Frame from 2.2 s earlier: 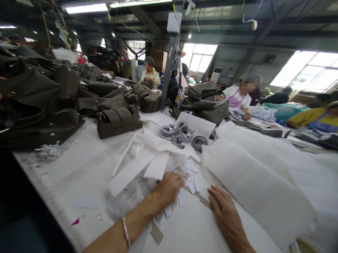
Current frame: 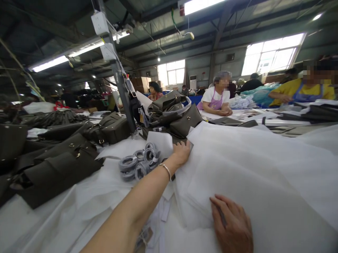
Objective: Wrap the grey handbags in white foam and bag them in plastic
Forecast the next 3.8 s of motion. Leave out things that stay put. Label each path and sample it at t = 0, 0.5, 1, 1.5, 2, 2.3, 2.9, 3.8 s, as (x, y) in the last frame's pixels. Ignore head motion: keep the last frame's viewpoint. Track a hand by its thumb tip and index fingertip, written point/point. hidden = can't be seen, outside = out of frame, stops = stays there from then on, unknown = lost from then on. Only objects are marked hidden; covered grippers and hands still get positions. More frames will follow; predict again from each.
grey handbag with gold clasp: (186, 124) (185, 127) (168, 109) (112, 39) hidden hidden hidden hidden
left hand: (190, 153)/(188, 145) (183, 147)/(180, 142) (169, 79)/(164, 82) unknown

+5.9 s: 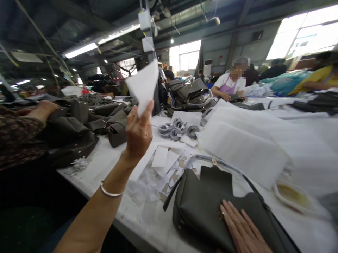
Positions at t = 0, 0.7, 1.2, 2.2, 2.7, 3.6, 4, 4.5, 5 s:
white foam sheet: (144, 86) (216, 203) (222, 203) (229, 209) (229, 211) (228, 214) stops
left hand: (149, 122)/(151, 105) outside/(251, 237) outside/(274, 239) (215, 214)/(213, 213) (214, 228)/(221, 222) (226, 241)/(221, 229) (226, 240)/(220, 231) (226, 241)/(223, 228) (230, 248)/(226, 236)

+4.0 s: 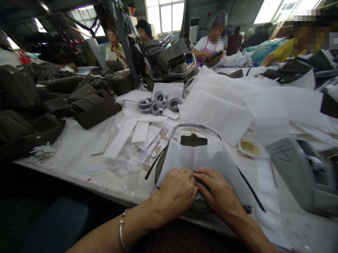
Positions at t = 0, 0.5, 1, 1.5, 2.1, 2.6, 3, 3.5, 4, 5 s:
left hand: (197, 188)/(194, 183) (198, 189)/(196, 181) (200, 193)/(197, 185) (201, 197)/(198, 191) (191, 193)/(191, 180) (179, 177)/(175, 168) (194, 173)/(192, 164) (191, 172)/(191, 160) (187, 170)/(187, 161) (191, 170)/(191, 157)
right hand: (200, 183)/(192, 176) (199, 182)/(194, 179) (198, 183)/(195, 187) (205, 178)/(200, 178) (197, 173)/(192, 173) (187, 179)/(183, 164) (188, 177)/(184, 162) (188, 201)/(184, 167) (187, 187)/(183, 171) (193, 161)/(189, 154)

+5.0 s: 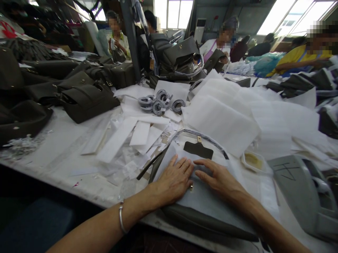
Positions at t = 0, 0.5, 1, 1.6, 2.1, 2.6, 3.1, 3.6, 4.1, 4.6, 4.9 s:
left hand: (194, 181)/(194, 166) (194, 181)/(194, 165) (193, 181)/(194, 164) (194, 179)/(196, 163) (193, 179)/(195, 166) (193, 179)/(195, 165) (192, 178)/(193, 168) (189, 169)/(184, 161) (190, 164)/(184, 160) stops
right hand: (198, 172)/(193, 163) (198, 164)/(197, 155) (199, 161)/(198, 156) (196, 162)/(196, 153) (211, 152)/(209, 144) (196, 177)/(191, 164) (193, 175)/(188, 169) (198, 168)/(195, 163) (195, 166)/(196, 168) (193, 164)/(199, 170) (195, 162)/(199, 165)

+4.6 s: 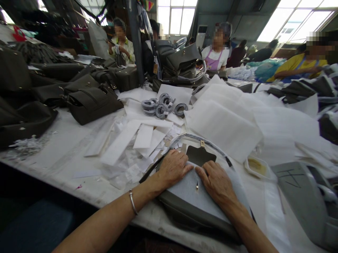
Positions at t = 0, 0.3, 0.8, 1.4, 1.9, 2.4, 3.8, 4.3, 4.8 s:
left hand: (193, 167)/(186, 163) (193, 167)/(186, 163) (191, 164)/(189, 160) (191, 165)/(189, 163) (191, 165)/(188, 163) (193, 164)/(186, 163) (194, 162)/(186, 164) (192, 162)/(186, 162) (188, 161)/(185, 160)
right hand: (197, 168)/(202, 175) (199, 166)/(202, 170) (199, 167)/(199, 171) (199, 167)/(199, 171) (199, 167)/(199, 171) (198, 166)/(203, 175) (197, 167)/(201, 173) (199, 165)/(208, 153) (218, 165)/(209, 172)

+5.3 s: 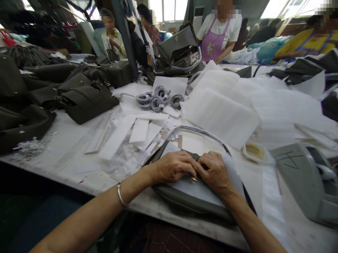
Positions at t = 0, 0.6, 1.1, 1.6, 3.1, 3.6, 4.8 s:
grey handbag with gold clasp: (196, 184) (196, 183) (195, 183) (195, 185) (194, 183) (195, 172) (199, 154)
white foam sheet: (198, 178) (198, 178) (198, 178) (198, 178) (198, 178) (198, 165) (203, 148)
left hand: (186, 167)/(195, 178) (193, 208)/(199, 187) (196, 210)/(198, 190) (194, 207)/(193, 198) (195, 219)/(195, 189) (192, 191)/(201, 172) (184, 161)/(191, 154)
right hand: (194, 161)/(200, 170) (194, 161)/(200, 169) (194, 169)/(198, 176) (193, 184)/(193, 185) (199, 182)/(194, 182) (223, 195)/(204, 173) (215, 164)/(201, 154)

